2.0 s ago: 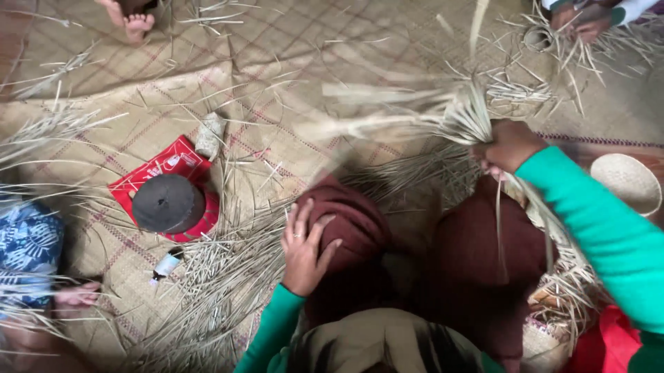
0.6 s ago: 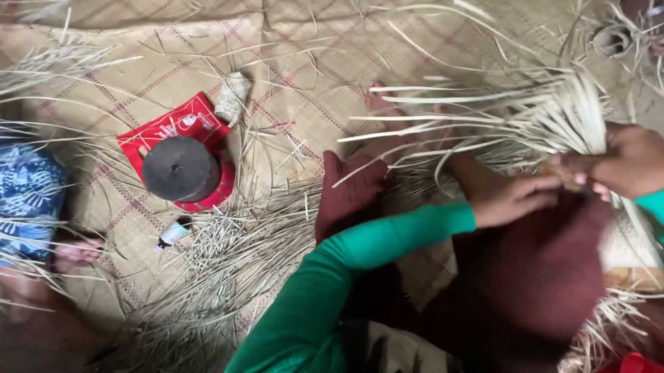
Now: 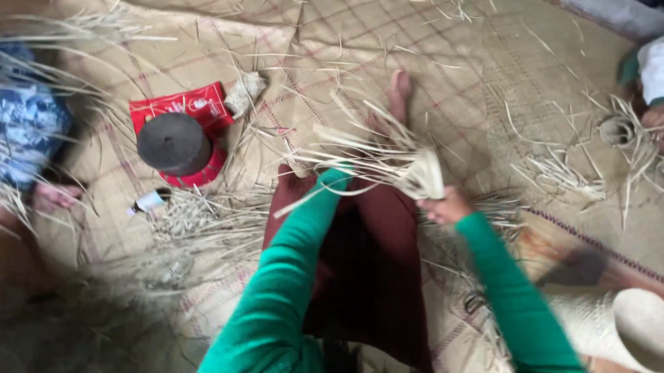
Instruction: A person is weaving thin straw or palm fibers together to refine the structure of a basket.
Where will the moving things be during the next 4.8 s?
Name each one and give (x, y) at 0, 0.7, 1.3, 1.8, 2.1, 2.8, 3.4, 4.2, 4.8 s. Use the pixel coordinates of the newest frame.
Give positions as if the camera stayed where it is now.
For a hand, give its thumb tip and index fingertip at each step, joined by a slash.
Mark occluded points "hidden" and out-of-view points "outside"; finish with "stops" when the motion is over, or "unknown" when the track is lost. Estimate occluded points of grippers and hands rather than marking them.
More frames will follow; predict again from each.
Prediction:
partly woven straw piece with loose strands: (423, 174) (400, 159) (452, 122) (497, 71) (423, 113) (360, 213) (352, 213) (344, 221) (345, 224)
left hand: (360, 151)/(361, 144) (322, 161)/(320, 169) (407, 90)/(382, 84) (374, 182)/(381, 176) (404, 126)/(404, 132) (351, 149)/(351, 157) (343, 211)/(331, 209) (335, 228)/(332, 220) (333, 230)/(329, 222)
right hand: (420, 202)/(425, 201) (392, 190)/(396, 198) (440, 146)/(446, 150) (483, 111)/(496, 107) (437, 153)/(460, 126) (366, 252)/(374, 228) (373, 267)/(377, 228) (362, 329)/(371, 278) (364, 235)/(366, 229)

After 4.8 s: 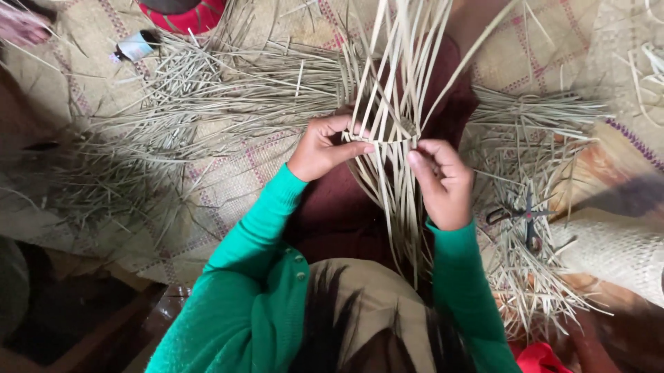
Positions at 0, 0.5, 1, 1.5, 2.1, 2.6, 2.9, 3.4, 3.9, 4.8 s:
partly woven straw piece with loose strands: (390, 142) (390, 140) (388, 135) (386, 131) (373, 131) (373, 132) (374, 132) stops
left hand: (375, 151)/(371, 139) (375, 150)/(373, 141) (372, 144)/(371, 132) (375, 141)/(373, 131) (335, 131)/(326, 117) (348, 153)/(354, 141) (358, 156)/(367, 143) (356, 144)/(363, 149) (367, 154)/(364, 153) (373, 145)/(373, 141)
right hand: (412, 157)/(415, 148) (407, 152)/(416, 141) (401, 150)/(404, 149) (403, 148)/(405, 148) (384, 145)/(389, 142) (379, 146)/(382, 145) (382, 146)/(384, 149) (380, 145)/(383, 147) (388, 143)/(391, 145) (381, 147)/(384, 147)

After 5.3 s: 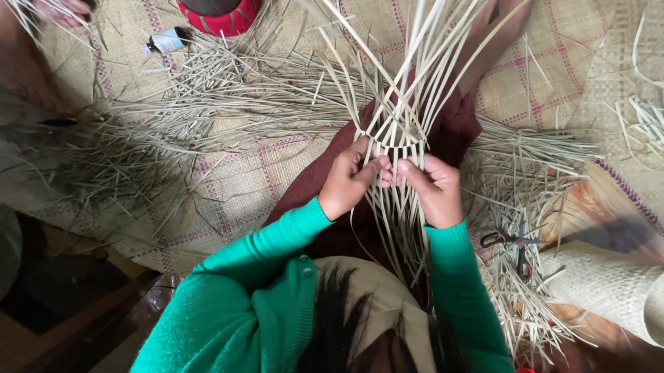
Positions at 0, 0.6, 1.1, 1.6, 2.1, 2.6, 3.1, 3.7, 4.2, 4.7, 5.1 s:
left hand: (383, 159)/(385, 160) (385, 159)/(378, 154) (398, 159)/(405, 149) (405, 157)/(399, 154) (397, 150)/(393, 154) (356, 138)/(350, 142) (383, 159)/(384, 155) (382, 146)/(378, 139) (394, 152)/(395, 150) (389, 132)/(398, 135) (387, 140)/(396, 137)
right hand: (399, 164)/(396, 174) (419, 160)/(406, 155) (418, 160)/(409, 158) (405, 165)/(423, 134) (396, 163)/(411, 153) (399, 159)/(412, 154) (395, 162)/(411, 155) (402, 157)/(416, 153) (414, 120)/(455, 93) (411, 144)/(411, 133) (398, 144)/(394, 139)

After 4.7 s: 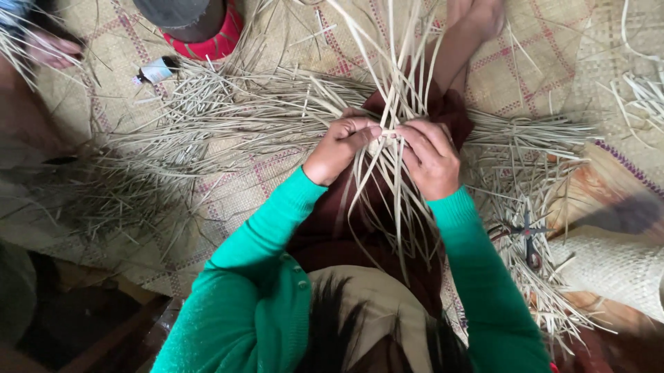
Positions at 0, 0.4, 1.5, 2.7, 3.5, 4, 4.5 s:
partly woven straw piece with loose strands: (388, 137) (379, 138) (388, 141) (387, 149) (385, 150) (395, 151) (392, 153)
left hand: (375, 130)/(384, 132) (375, 139)/(383, 135) (376, 143)/(381, 145) (378, 152)/(382, 150) (379, 151)/(379, 148) (390, 156)/(388, 152) (394, 154)/(391, 153)
right hand: (398, 139)/(395, 129) (384, 141)/(379, 136) (391, 138)/(393, 136) (388, 165)/(383, 162) (389, 167)/(384, 161) (393, 143)/(406, 147) (398, 140)/(402, 146)

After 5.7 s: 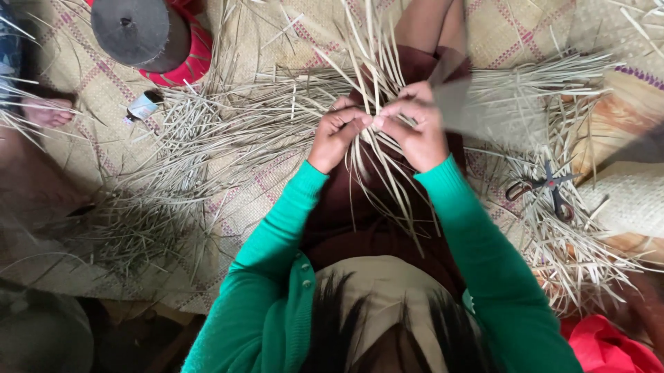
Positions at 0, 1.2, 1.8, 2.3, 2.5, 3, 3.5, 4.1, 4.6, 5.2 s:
partly woven straw piece with loose strands: (371, 124) (375, 131) (379, 135) (375, 126) (376, 124) (374, 126) (374, 126) (374, 128) (379, 136) (378, 137)
left hand: (366, 118)/(369, 125) (373, 133)/(372, 135) (379, 142)/(372, 145) (374, 134)/(371, 135) (372, 127)/(373, 121) (369, 122)/(372, 124) (377, 133)/(376, 125) (366, 124)/(369, 131) (375, 133)/(372, 140) (378, 141)/(377, 139)
right hand: (378, 119)/(382, 116) (373, 118)/(380, 117) (384, 120)/(394, 123) (373, 111)/(379, 107) (382, 101)/(390, 102) (380, 112)/(386, 113) (376, 116)/(380, 113) (375, 124)/(382, 123) (390, 146)/(384, 149) (380, 114)/(388, 117)

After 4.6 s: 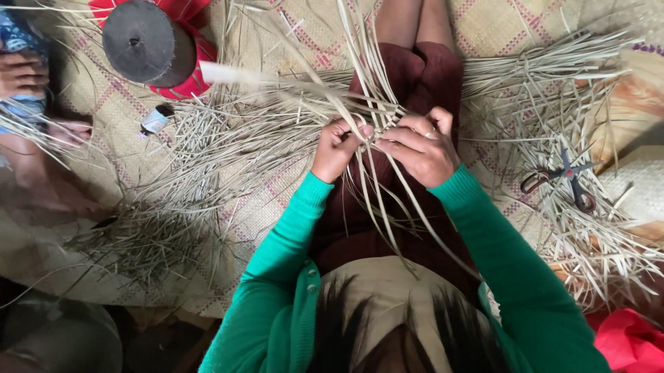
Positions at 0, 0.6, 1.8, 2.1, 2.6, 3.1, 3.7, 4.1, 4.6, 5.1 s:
partly woven straw piece with loose strands: (375, 135) (375, 136) (375, 129) (378, 137) (382, 132) (378, 128) (381, 120) (375, 119) (367, 123) (376, 123)
left hand: (371, 131)/(370, 139) (374, 140)/(374, 138) (372, 125)/(372, 126) (380, 135)/(380, 135) (386, 134)/(381, 133) (380, 134)/(377, 123) (384, 131)/(388, 118) (383, 126)/(382, 114) (382, 130)/(371, 105) (376, 119)/(365, 111)
right hand: (384, 144)/(380, 147) (374, 113)/(384, 115) (379, 128)/(382, 134) (379, 146)/(381, 149) (394, 124)/(402, 125) (385, 122)/(397, 126) (378, 96)/(394, 107) (383, 124)/(380, 113) (361, 122)/(363, 117) (397, 125)/(390, 118)

